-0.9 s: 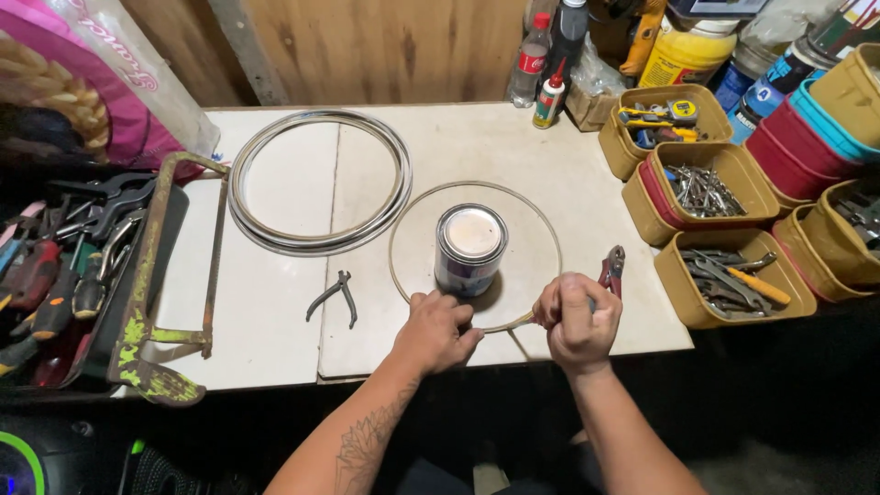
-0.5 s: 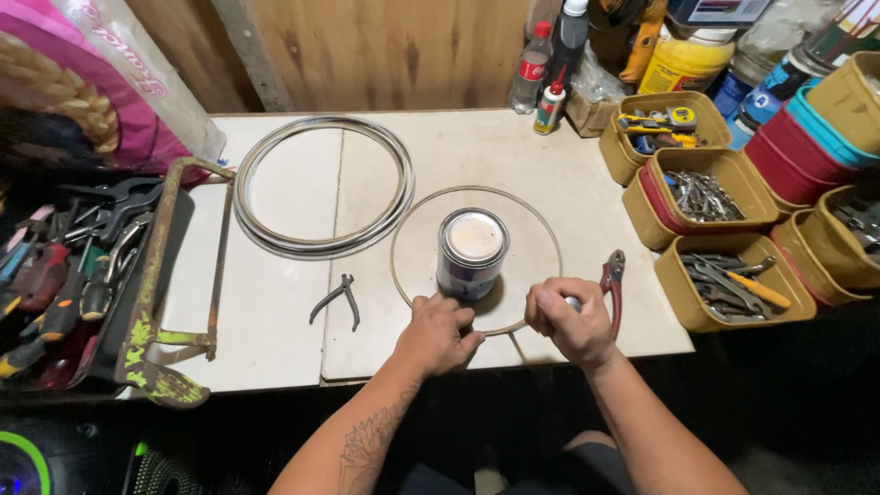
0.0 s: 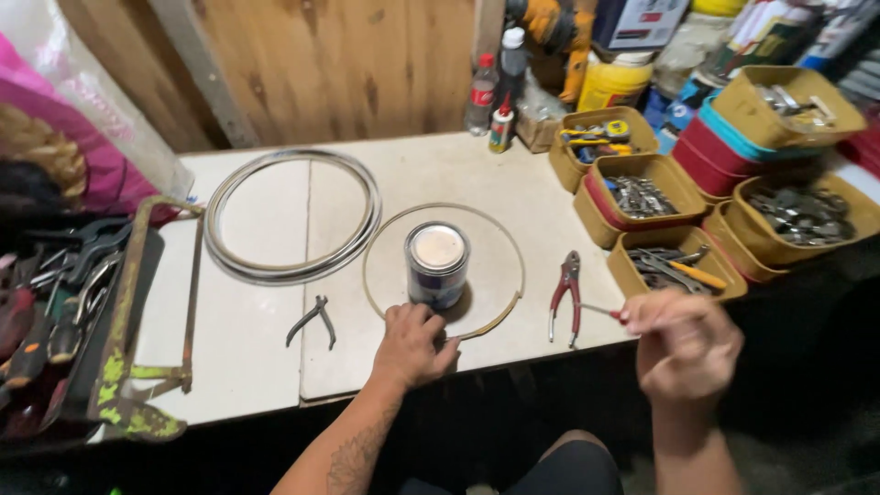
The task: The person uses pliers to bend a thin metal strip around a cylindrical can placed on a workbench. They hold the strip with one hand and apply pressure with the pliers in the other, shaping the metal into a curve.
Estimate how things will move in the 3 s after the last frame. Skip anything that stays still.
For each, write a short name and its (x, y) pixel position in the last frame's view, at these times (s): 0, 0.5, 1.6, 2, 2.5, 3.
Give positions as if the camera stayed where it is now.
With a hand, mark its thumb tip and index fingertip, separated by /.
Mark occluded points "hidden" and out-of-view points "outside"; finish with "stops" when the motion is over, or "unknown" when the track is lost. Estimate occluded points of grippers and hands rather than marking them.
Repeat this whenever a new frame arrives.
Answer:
red-handled screwdriver: (616, 315) (459, 383) hidden hidden hidden hidden
left hand: (457, 340)/(438, 332) (470, 445)/(473, 445) (504, 417)/(464, 328) (607, 416)/(624, 391) outside outside
right hand: (676, 322)/(654, 329) (435, 469)/(430, 444) outside/(647, 404) outside outside unknown

